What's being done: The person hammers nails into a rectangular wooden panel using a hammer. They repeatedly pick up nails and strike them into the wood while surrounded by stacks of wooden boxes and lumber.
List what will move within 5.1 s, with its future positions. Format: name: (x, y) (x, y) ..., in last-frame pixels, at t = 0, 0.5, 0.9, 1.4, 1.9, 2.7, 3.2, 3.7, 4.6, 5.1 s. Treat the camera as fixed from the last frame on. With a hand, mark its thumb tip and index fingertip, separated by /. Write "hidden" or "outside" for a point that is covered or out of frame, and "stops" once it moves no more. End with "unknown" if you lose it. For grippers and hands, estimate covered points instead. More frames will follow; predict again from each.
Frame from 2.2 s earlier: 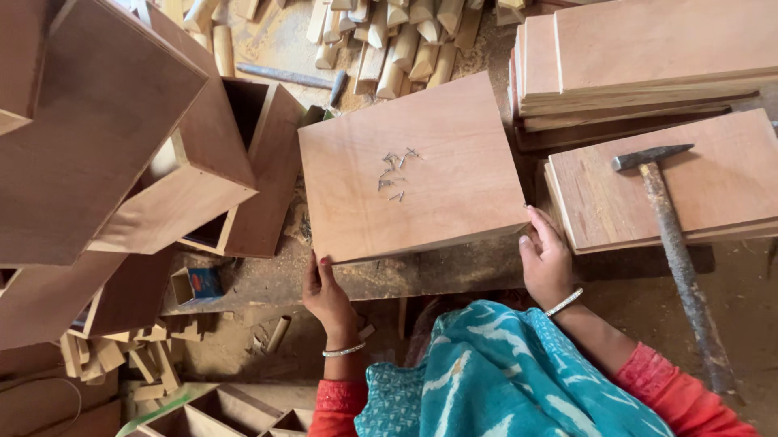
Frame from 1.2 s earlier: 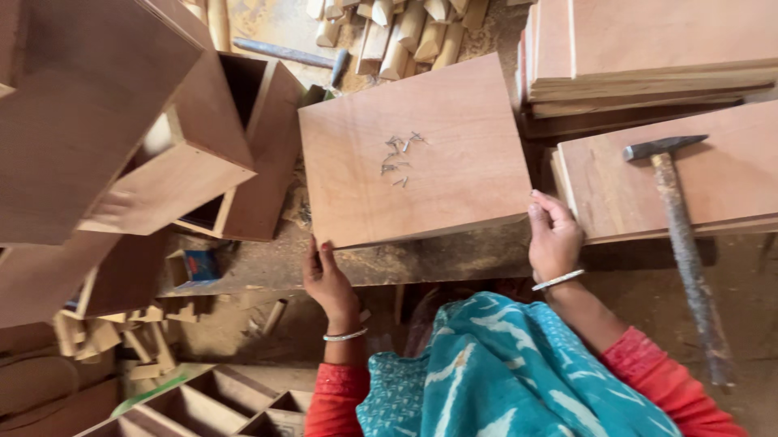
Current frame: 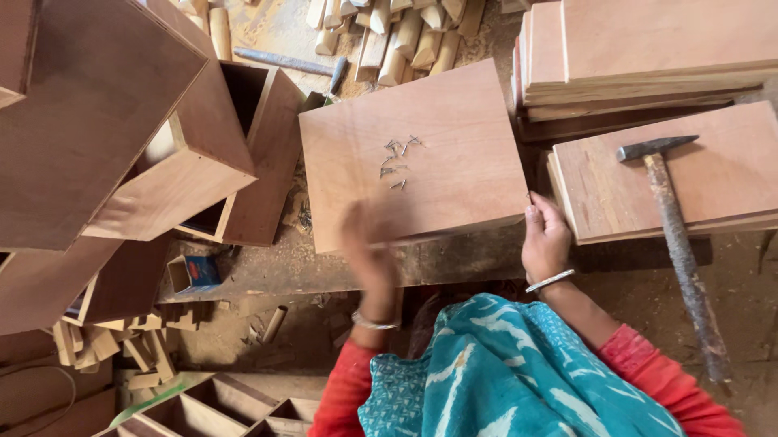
hammer with worn wooden handle: (676, 235) (676, 235) (676, 235) (676, 235) (676, 235) (676, 235) (676, 235) (660, 215) (585, 227) (594, 224)
left hand: (391, 225)/(377, 206) (516, 214)/(511, 192) (516, 212)/(511, 192) (486, 216)/(486, 196) (335, 239)/(316, 237) (392, 228)/(374, 208) (516, 213)/(508, 187) (518, 211)/(511, 197) stops
right hand: (532, 205)/(532, 194) (532, 206)/(532, 196) (532, 204)/(532, 196) (532, 205)/(534, 196) (530, 207)/(531, 196) (525, 208)/(527, 201) (540, 245)/(546, 216) (654, 262)/(653, 267) (615, 260)/(632, 258) (625, 267)/(639, 256)

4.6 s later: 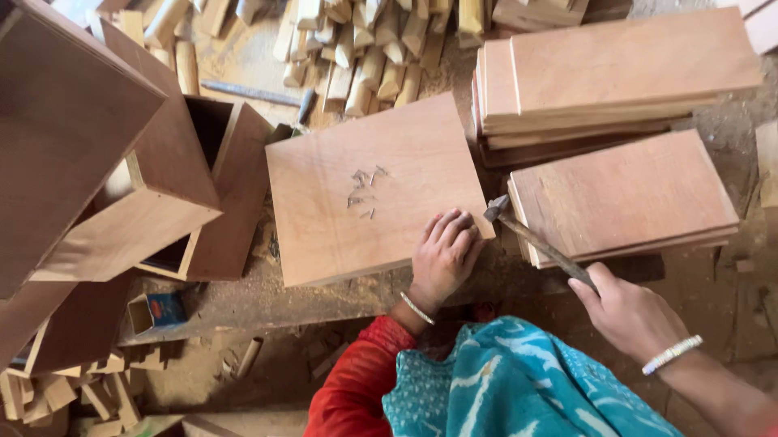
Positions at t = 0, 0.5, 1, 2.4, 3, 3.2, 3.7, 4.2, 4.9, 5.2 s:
hammer with worn wooden handle: (547, 249) (555, 246) (596, 258) (601, 251) (584, 259) (573, 261) (523, 264) (521, 248) (548, 247) (520, 243)
left hand: (481, 236)/(474, 225) (480, 238)/(474, 227) (480, 238)/(472, 227) (383, 165)/(377, 162) (445, 234)/(442, 231) (448, 235)/(443, 230) (450, 236)/(447, 231) (448, 240)/(445, 234) (442, 240)/(441, 219) (441, 241)/(441, 221)
right hand: (576, 281)/(592, 278) (585, 289)/(598, 277) (586, 295)/(600, 284) (598, 316)/(603, 329) (582, 314)/(587, 325) (577, 315)/(581, 323) (552, 300)/(562, 293) (557, 283)/(574, 277) (565, 286)/(572, 268) (568, 278)/(583, 270)

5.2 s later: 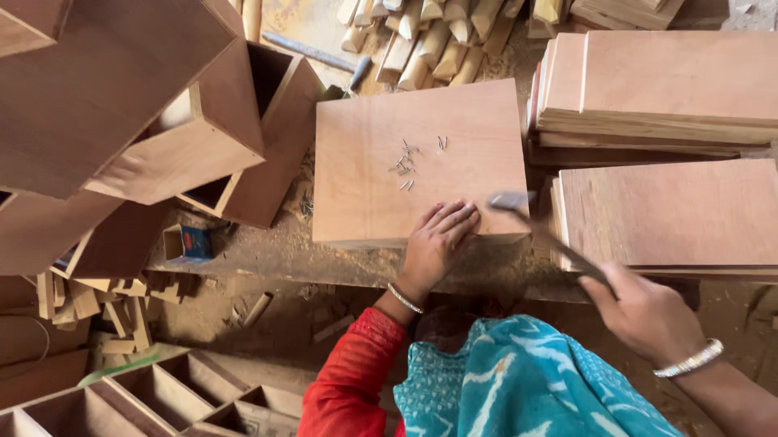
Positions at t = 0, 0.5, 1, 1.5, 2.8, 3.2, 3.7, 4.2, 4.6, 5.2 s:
hammer with worn wooden handle: (553, 240) (663, 253) (740, 295) (611, 260) (549, 250) (547, 247) (485, 245) (517, 209) (532, 162) (529, 167)
rectangular plywood panel: (419, 164) (417, 156) (414, 158) (415, 156) (433, 155) stops
left hand: (474, 227)/(477, 207) (474, 229)/(477, 209) (473, 226)/(475, 206) (473, 222)/(475, 205) (423, 227)/(420, 222) (422, 226)/(419, 221) (424, 228)/(418, 223) (396, 224)/(387, 214) (335, 224)/(316, 211) (337, 223)/(320, 210)
right hand: (597, 282)/(614, 277) (628, 294)/(628, 290) (630, 283)/(633, 295) (583, 285)/(596, 288) (562, 292)/(579, 298) (561, 289)/(576, 296) (514, 279)/(527, 264) (541, 256)/(554, 248) (531, 207)/(542, 198) (523, 205)/(533, 190)

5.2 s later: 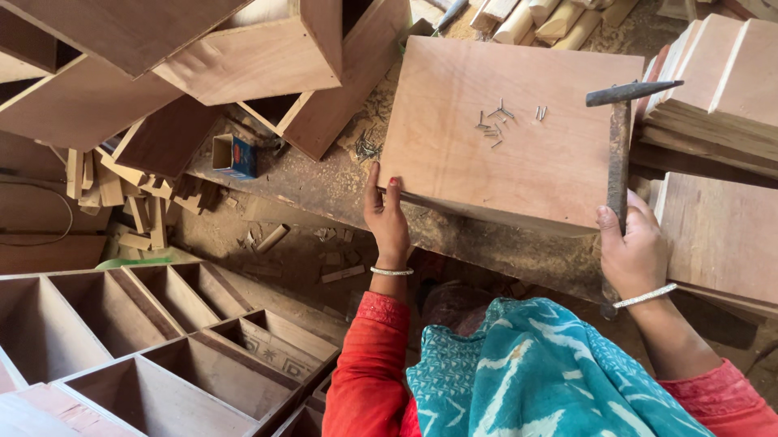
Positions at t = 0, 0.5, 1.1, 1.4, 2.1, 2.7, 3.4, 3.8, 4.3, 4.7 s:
hammer with worn wooden handle: (619, 170) (547, 268) (537, 259) (532, 266) (566, 219) (531, 232) (567, 249) (544, 232) stops
left hand: (393, 179)/(377, 162) (461, 209)/(463, 176) (461, 205)/(462, 176) (462, 205)/(463, 177) (461, 204)/(463, 174) (462, 203)/(461, 175) (462, 201)/(462, 174) (466, 192)/(455, 176) (475, 137)/(470, 128) (479, 128)/(478, 122)
right hand: (601, 208)/(613, 196) (576, 293)/(582, 271) (560, 286)/(568, 264) (559, 282)/(563, 265) (590, 259)/(599, 243) (563, 259)/(577, 252) (564, 276)/(577, 261) (563, 276)/(579, 277) (552, 275)/(565, 284) (545, 277)/(556, 286)

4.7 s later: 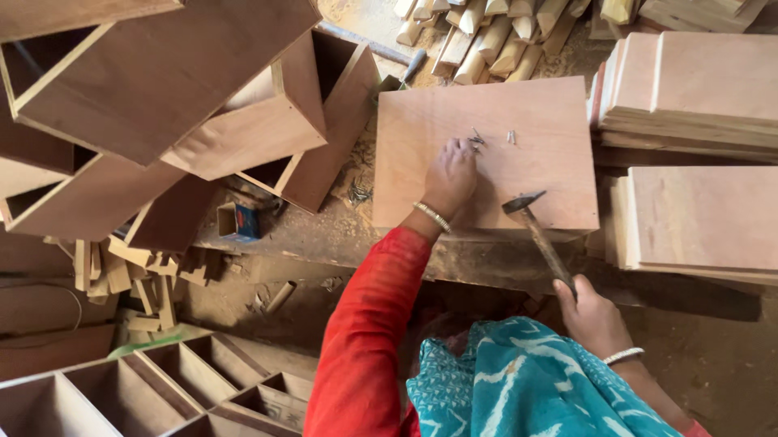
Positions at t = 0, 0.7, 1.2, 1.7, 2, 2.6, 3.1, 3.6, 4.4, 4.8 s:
hammer with worn wooden handle: (543, 243) (555, 242) (550, 238) (467, 244) (459, 243) (475, 251) (475, 270) (444, 207) (434, 187) (427, 192)
rectangular plywood panel: (484, 155) (484, 155) (484, 155) (484, 155) (484, 155) (469, 145) (469, 147) (481, 152) (474, 149) (469, 150)
left hand: (466, 153)/(464, 148) (412, 218)/(407, 213) (412, 218)/(410, 209) (413, 220)/(409, 211) (413, 222)/(409, 210) (393, 226)/(385, 184) (389, 226)/(382, 183) (379, 137)/(377, 120) (388, 92)/(389, 86) (388, 88)/(390, 86)
right hand: (558, 282)/(571, 290) (554, 281)/(566, 295) (546, 277)/(558, 292) (484, 278)/(498, 277) (482, 278)/(503, 281) (492, 285)/(507, 281) (495, 283)/(504, 267) (428, 251)/(446, 247) (394, 215)/(415, 223) (392, 214)/(414, 218)

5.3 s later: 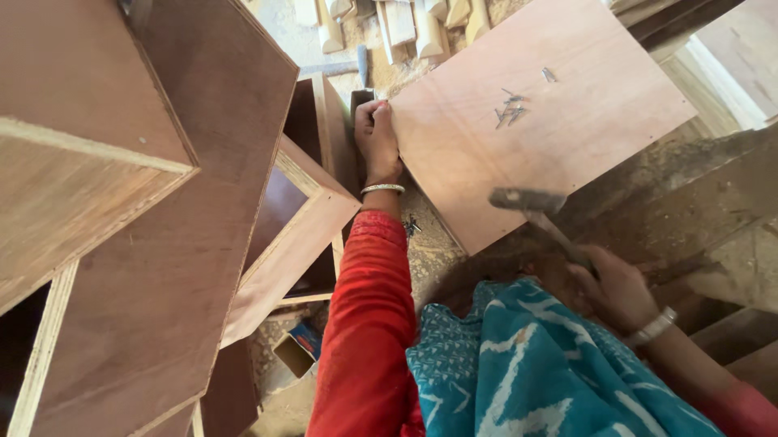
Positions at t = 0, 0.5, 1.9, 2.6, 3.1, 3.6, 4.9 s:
hammer with worn wooden handle: (550, 228) (565, 248) (650, 298) (553, 255) (597, 239) (590, 252) (569, 251)
left hand: (384, 104)/(386, 105) (385, 106)/(387, 106) (385, 104)/(387, 105) (384, 103)/(385, 105) (438, 94)/(433, 90) (445, 193)/(448, 185) (466, 246)/(468, 236)
right hand: (571, 267)/(574, 256) (605, 299)/(619, 294) (605, 313)/(609, 298) (576, 301)/(596, 304) (596, 289)/(609, 298) (589, 295)/(595, 309) (577, 295)/(588, 300)

